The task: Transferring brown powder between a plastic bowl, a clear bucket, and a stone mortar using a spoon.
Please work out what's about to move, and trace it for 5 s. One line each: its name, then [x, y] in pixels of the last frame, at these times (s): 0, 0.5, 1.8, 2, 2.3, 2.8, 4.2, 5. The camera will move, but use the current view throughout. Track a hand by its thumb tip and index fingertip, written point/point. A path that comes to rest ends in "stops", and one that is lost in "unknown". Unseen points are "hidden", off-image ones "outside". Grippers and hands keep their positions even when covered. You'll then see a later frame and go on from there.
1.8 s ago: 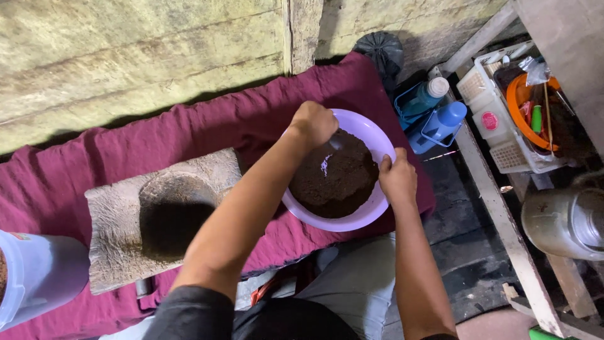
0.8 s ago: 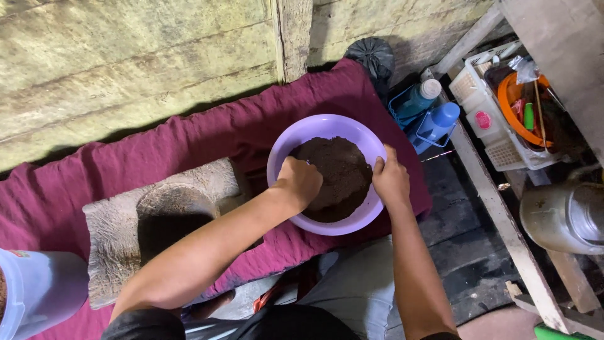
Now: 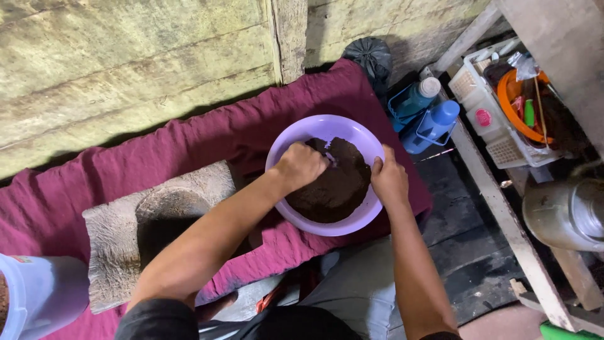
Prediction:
metal spoon: [327, 158] [329, 164] hidden hidden [319, 195] [310, 162] [315, 198] [331, 192]
left hand: [311, 164]/[310, 170] [325, 184]/[325, 190] [307, 161]/[309, 172] [313, 183]/[304, 183] [311, 175]/[305, 186] [309, 145]/[301, 148] [276, 138]/[289, 123] [288, 135]/[288, 134]
right hand: [379, 160]/[381, 148] [379, 161]/[382, 150] [378, 160]/[381, 149] [377, 160]/[380, 149] [379, 160]/[382, 149] [342, 156]/[343, 144] [325, 202]/[317, 205] [346, 200]/[334, 200]

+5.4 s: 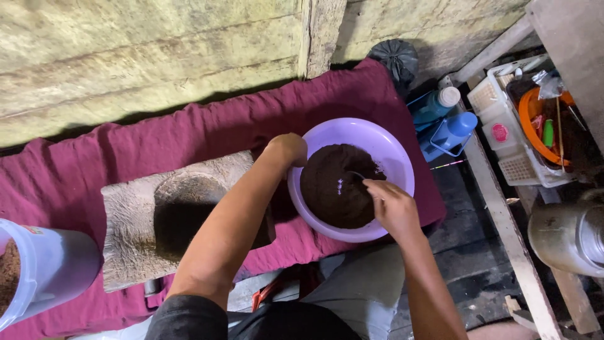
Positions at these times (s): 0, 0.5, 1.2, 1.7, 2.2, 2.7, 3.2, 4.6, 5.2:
metal spoon: [364, 179] [381, 166] [369, 204] [375, 159] [348, 205] [342, 159] [350, 206] [362, 157] [337, 204]
left hand: [298, 163]/[296, 158] [290, 149]/[289, 149] [291, 163]/[290, 154] [325, 122]/[325, 122] [308, 130]/[308, 133] [317, 121]/[318, 125] [296, 138]/[296, 143] [291, 152]/[290, 153] [288, 149]/[288, 151]
right hand: [370, 191]/[363, 187] [385, 175]/[380, 172] [381, 215]/[375, 214] [379, 173]/[372, 166] [354, 212]/[346, 210] [346, 167]/[339, 167] [356, 214]/[351, 216] [369, 161]/[364, 157] [343, 210]/[339, 208]

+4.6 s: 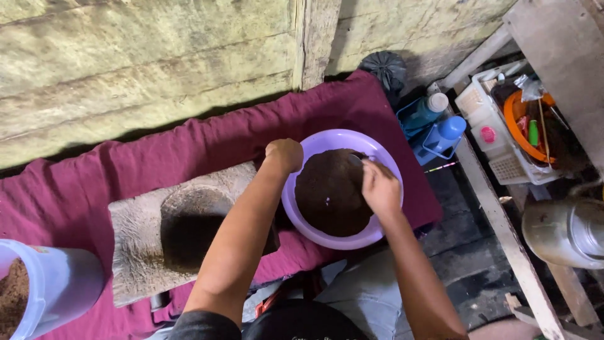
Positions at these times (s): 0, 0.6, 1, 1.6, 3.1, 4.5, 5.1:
metal spoon: [361, 162] [339, 208] [337, 207] [335, 204] [347, 189] [354, 219] [334, 159]
left hand: [291, 161]/[290, 162] [289, 158]/[288, 160] [289, 158]/[288, 159] [325, 126]/[327, 130] [296, 146]/[300, 147] [295, 150]/[304, 141] [295, 149]/[304, 139]
right hand: [367, 166]/[363, 163] [346, 215]/[341, 213] [332, 184]/[326, 184] [343, 210]/[336, 209] [353, 194]/[349, 194] [356, 234]/[351, 227] [343, 172]/[336, 169]

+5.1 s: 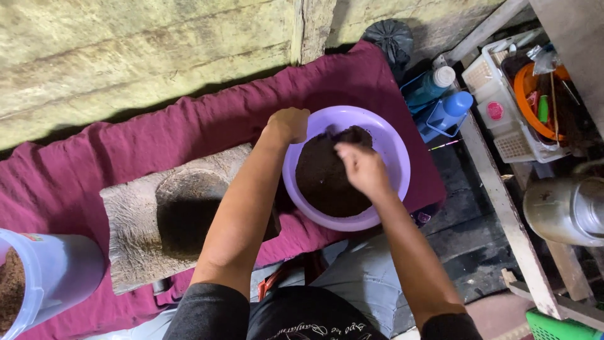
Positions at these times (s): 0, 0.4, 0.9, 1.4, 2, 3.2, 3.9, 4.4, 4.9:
metal spoon: [336, 140] [371, 186] [350, 180] [343, 149] [386, 157] [355, 132] [386, 148] [392, 153] [374, 179]
left hand: [295, 129]/[304, 119] [290, 146]/[289, 141] [349, 110]/[350, 112] [316, 122]/[314, 122] [344, 118]/[345, 112] [307, 136]/[294, 145] [304, 135]/[296, 143] [301, 135]/[294, 144] [303, 134]/[309, 120]
right hand: [346, 154]/[339, 150] [380, 193]/[372, 188] [358, 187]/[355, 184] [348, 153]/[344, 155] [389, 165]/[384, 160] [362, 136]/[356, 132] [393, 157]/[384, 154] [397, 163]/[394, 155] [379, 187]/[375, 185]

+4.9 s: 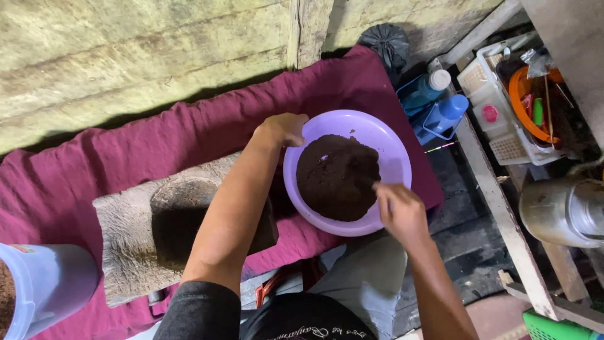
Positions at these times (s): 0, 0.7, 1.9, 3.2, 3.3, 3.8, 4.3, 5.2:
metal spoon: [373, 185] [350, 144] [354, 170] [177, 243] [178, 239] [184, 224] [185, 216] [171, 208]
left hand: [300, 140]/[306, 125] [304, 141]/[314, 125] [305, 138]/[314, 123] [130, 226]/[112, 190] stops
right hand: [378, 193]/[373, 191] [358, 149]/[351, 148] [357, 181]/[349, 177] [183, 246]/[173, 251] [202, 241]/[198, 248] [193, 228]/[186, 233] [192, 211]/[190, 217] [185, 205]/[177, 208]

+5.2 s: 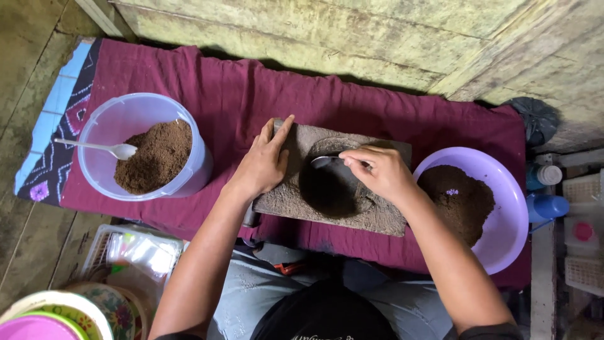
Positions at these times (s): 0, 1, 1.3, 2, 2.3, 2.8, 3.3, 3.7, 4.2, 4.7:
metal spoon: [337, 157] [352, 175] [353, 171] [344, 201] [340, 205] [339, 212] [333, 219] [312, 227] [322, 208] [352, 209]
rectangular stone mortar: [331, 179] [335, 178] [335, 190] [334, 221] [334, 223] stops
left hand: [286, 154]/[292, 115] [317, 146]/[310, 128] [318, 155]/[306, 139] [310, 182]/[302, 167] [311, 183]/[302, 168] [311, 184]/[300, 172] [317, 181]/[298, 171] stops
right hand: [350, 161]/[341, 160] [368, 181]/[366, 181] [370, 186]/[361, 180] [354, 223]/[354, 217] [351, 224]/[349, 219] [349, 235]/[340, 225] [343, 252]/[334, 241] [325, 257]/[322, 247] [337, 242]/[329, 224] [353, 246]/[360, 222]

